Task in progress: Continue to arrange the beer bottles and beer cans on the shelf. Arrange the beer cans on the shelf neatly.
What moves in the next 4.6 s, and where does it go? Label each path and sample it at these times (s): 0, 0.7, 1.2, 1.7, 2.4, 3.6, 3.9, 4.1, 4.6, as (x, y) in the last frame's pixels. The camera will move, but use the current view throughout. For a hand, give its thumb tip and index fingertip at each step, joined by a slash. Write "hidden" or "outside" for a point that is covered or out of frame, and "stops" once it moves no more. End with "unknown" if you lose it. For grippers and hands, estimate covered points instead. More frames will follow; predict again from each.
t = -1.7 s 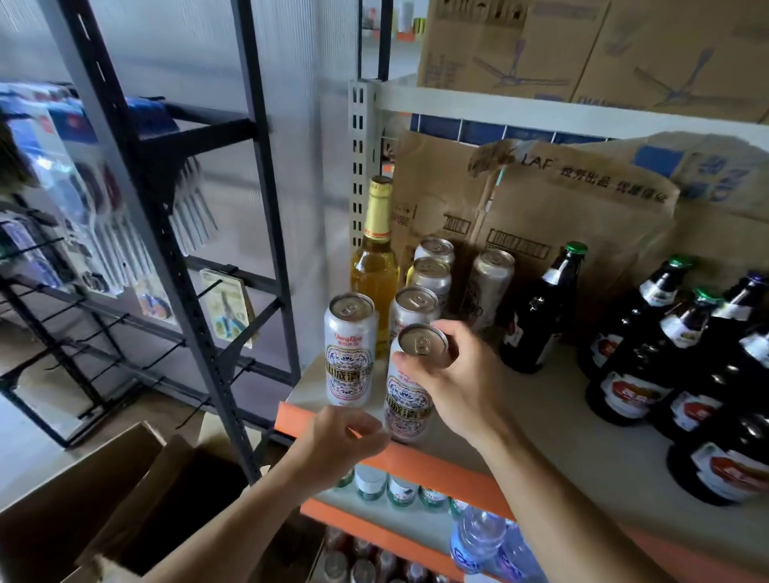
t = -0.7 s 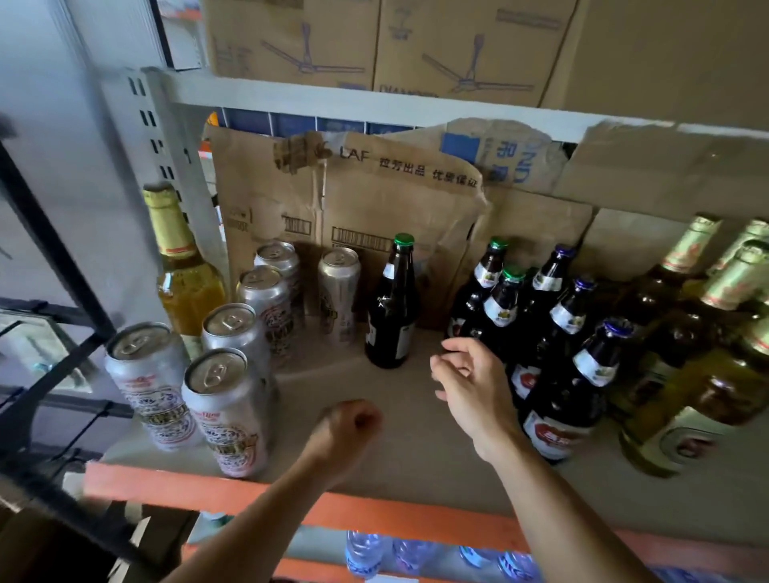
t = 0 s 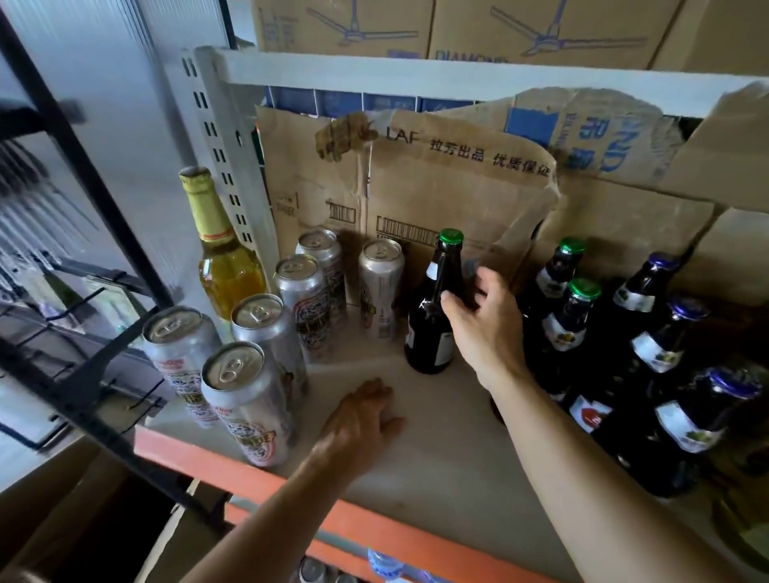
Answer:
dark beer bottle with green cap: (434, 310) (431, 320) (434, 350) (442, 374) (499, 410) (543, 426) (545, 427) stops
left hand: (407, 409)/(388, 379) (404, 416)/(391, 379) (419, 455)/(406, 387) (439, 495)/(415, 411) (478, 508)/(466, 426) (510, 498)/(497, 420) (510, 499)/(504, 396) (504, 495)/(504, 410) (504, 494)/(502, 420)
right hand: (444, 289)/(476, 266) (426, 275)/(439, 284) (439, 278)/(438, 268) (469, 244)/(470, 282) (511, 307)/(524, 331) (553, 361)/(559, 359) (586, 370)/(588, 335) (661, 366)/(654, 327) (733, 374)/(717, 336)

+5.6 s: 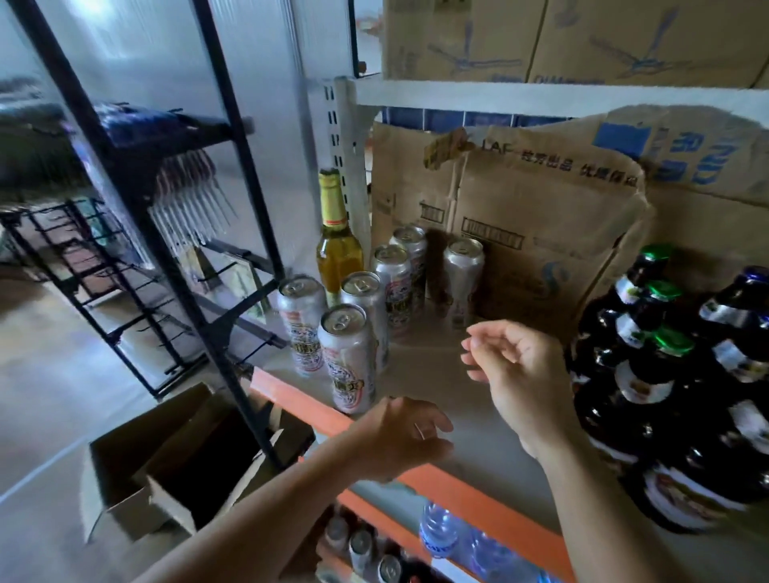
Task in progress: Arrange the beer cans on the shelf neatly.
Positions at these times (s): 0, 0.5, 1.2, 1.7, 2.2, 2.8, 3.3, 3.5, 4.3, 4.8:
silver beer can: (348, 359) (348, 359) (328, 357) (335, 350) (367, 369) (386, 351) (424, 328) (441, 311) (485, 283) (482, 280)
left hand: (450, 439)/(452, 420) (328, 424)/(338, 409) (319, 420)/(333, 396) (315, 422)/(355, 380) (358, 442)/(386, 423) (406, 438)/(401, 411) (425, 401)/(443, 385) (449, 388)/(452, 378) (447, 413)/(450, 356) (446, 415)/(451, 363)
right hand: (474, 340)/(465, 333) (370, 315)/(373, 308) (311, 340)/(348, 316) (364, 285)/(380, 299) (426, 294)/(421, 314) (431, 293)/(435, 317) (476, 290)/(474, 300) (487, 283)/(492, 284) (514, 279)/(531, 261) (520, 278)/(541, 264)

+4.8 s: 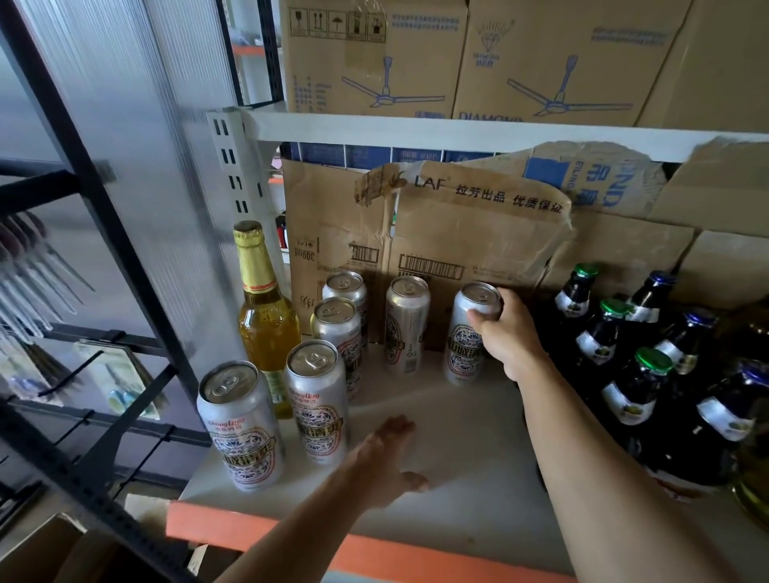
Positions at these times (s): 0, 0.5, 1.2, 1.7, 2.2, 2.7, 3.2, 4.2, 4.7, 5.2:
silver beer can: (470, 333) (472, 313) stops
silver beer can: (318, 400) (318, 400) (309, 412) (371, 429) (399, 447) (390, 452) (425, 427) (470, 376) (473, 367) (475, 365)
left hand: (431, 477)/(417, 412) (429, 473)/(415, 420) (334, 520)/(344, 510) (368, 534)/(358, 464) (406, 553)/(410, 505) (388, 555)/(395, 519) (415, 512)/(406, 470) (401, 493)/(394, 413) stops
right hand: (469, 309)/(482, 291) (471, 368)/(479, 345) (282, 384)/(316, 338) (384, 356)/(389, 351) (414, 339)/(413, 364) (418, 346)/(414, 364) (427, 368)/(441, 373) (461, 342)/(473, 325) (467, 343)/(481, 313) (464, 343)/(487, 313)

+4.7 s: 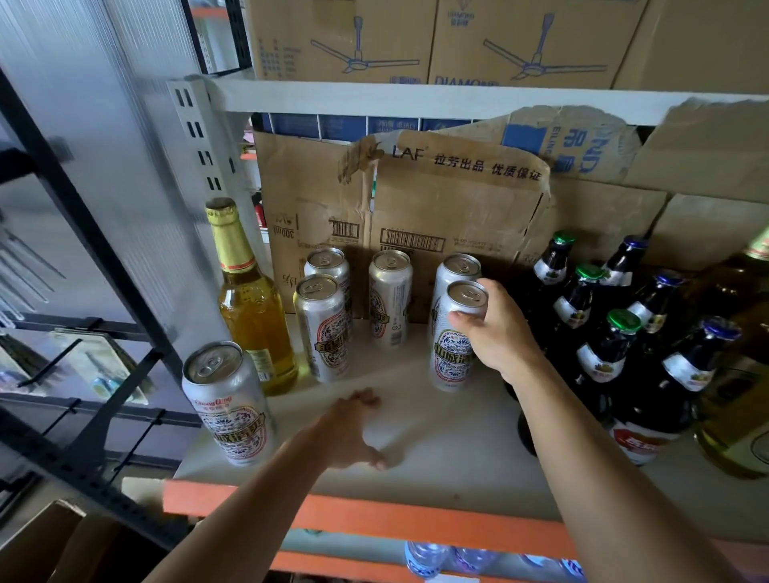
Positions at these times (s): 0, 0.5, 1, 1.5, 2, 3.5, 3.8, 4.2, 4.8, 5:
silver beer can: (455, 337) (456, 334) (460, 305) stops
silver beer can: (228, 403) (228, 403) (228, 403) (228, 403) (232, 406) (408, 382) (422, 381) (437, 386) (465, 379) (463, 378)
left hand: (390, 456)/(381, 383) (390, 457)/(379, 382) (388, 455)/(375, 385) (352, 458)/(350, 428) (258, 503)/(271, 490) (409, 508)/(417, 463) (440, 502)/(440, 464) (462, 498)/(449, 460) (410, 448)/(381, 408) (393, 457)/(371, 410)
right hand: (449, 313)/(463, 284) (447, 313)/(468, 284) (462, 308)/(502, 270) (343, 354)/(346, 347) (189, 399)/(212, 347) (421, 286)/(414, 311) (433, 285)/(426, 317) (442, 299)/(446, 330) (454, 339)/(472, 347) (450, 346)/(471, 352)

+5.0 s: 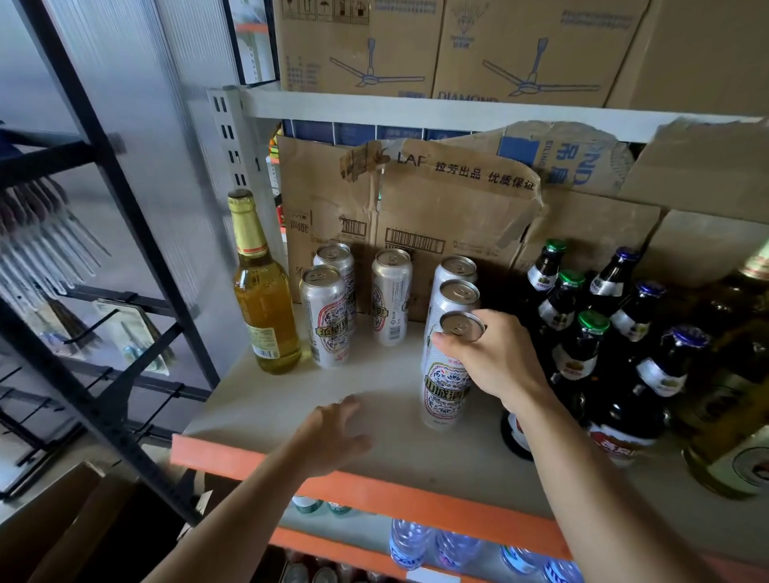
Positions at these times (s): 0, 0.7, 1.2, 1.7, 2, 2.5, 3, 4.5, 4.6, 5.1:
silver beer can: (448, 370) (449, 364) (450, 364) (428, 351) stops
silver beer can: (390, 296) (390, 296) (390, 296) (390, 296) (390, 296) (390, 296) (390, 296) (335, 338) (333, 340) (319, 351)
left hand: (377, 437)/(363, 395) (374, 443)/(367, 400) (374, 442)/(366, 398) (311, 402)/(312, 405) (284, 405)/(283, 409) (294, 402)/(283, 408) (334, 377)/(343, 364) (329, 409)/(346, 377) (336, 417)/(341, 382) (309, 430)/(327, 391)
right hand: (433, 336)/(453, 344) (430, 340)/(458, 325) (432, 329)/(472, 300) (371, 325)/(371, 318) (333, 297)/(354, 282) (371, 301)/(382, 290) (384, 322)/(402, 314) (349, 285)/(341, 292) (349, 286)/(333, 296) (335, 281)/(323, 299)

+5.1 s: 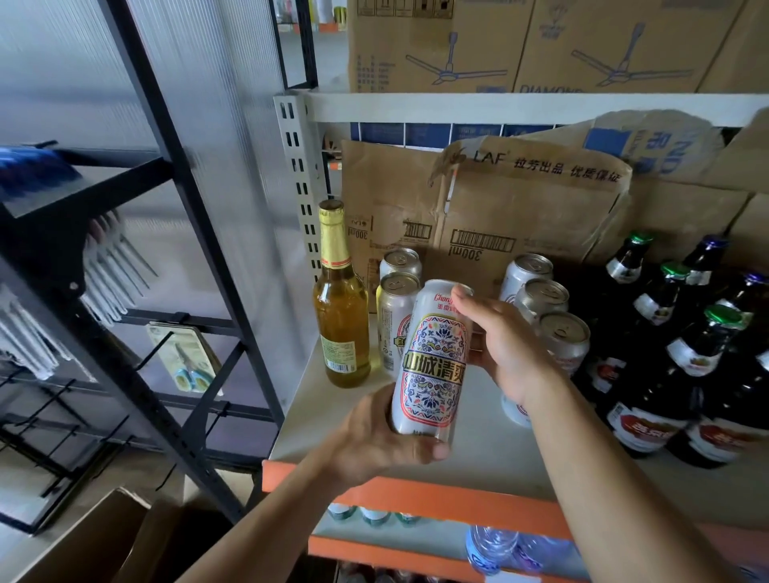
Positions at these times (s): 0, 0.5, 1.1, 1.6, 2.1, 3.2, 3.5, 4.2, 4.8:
silver beer can: (433, 365) (439, 362) (473, 320) (478, 285) (478, 287) (479, 293) (478, 292) (480, 275) (480, 275)
silver beer can: (394, 320) (394, 320) (394, 320) (394, 320) (394, 320) (394, 320) (394, 320) (401, 323) (407, 331)
left hand: (448, 450)/(439, 406) (445, 447)/(444, 404) (458, 389)/(445, 348) (423, 299)/(428, 267) (411, 312)/(416, 281) (410, 311)/(415, 280) (408, 314)/(414, 279) (399, 398)/(414, 393) (381, 420)/(395, 416)
right hand: (447, 291)/(431, 310) (451, 287)/(444, 313) (490, 251)/(497, 267) (481, 231)/(501, 254) (459, 253)/(480, 262) (466, 269)/(489, 267) (461, 274)/(488, 266) (390, 298)/(402, 272) (394, 311)/(410, 275)

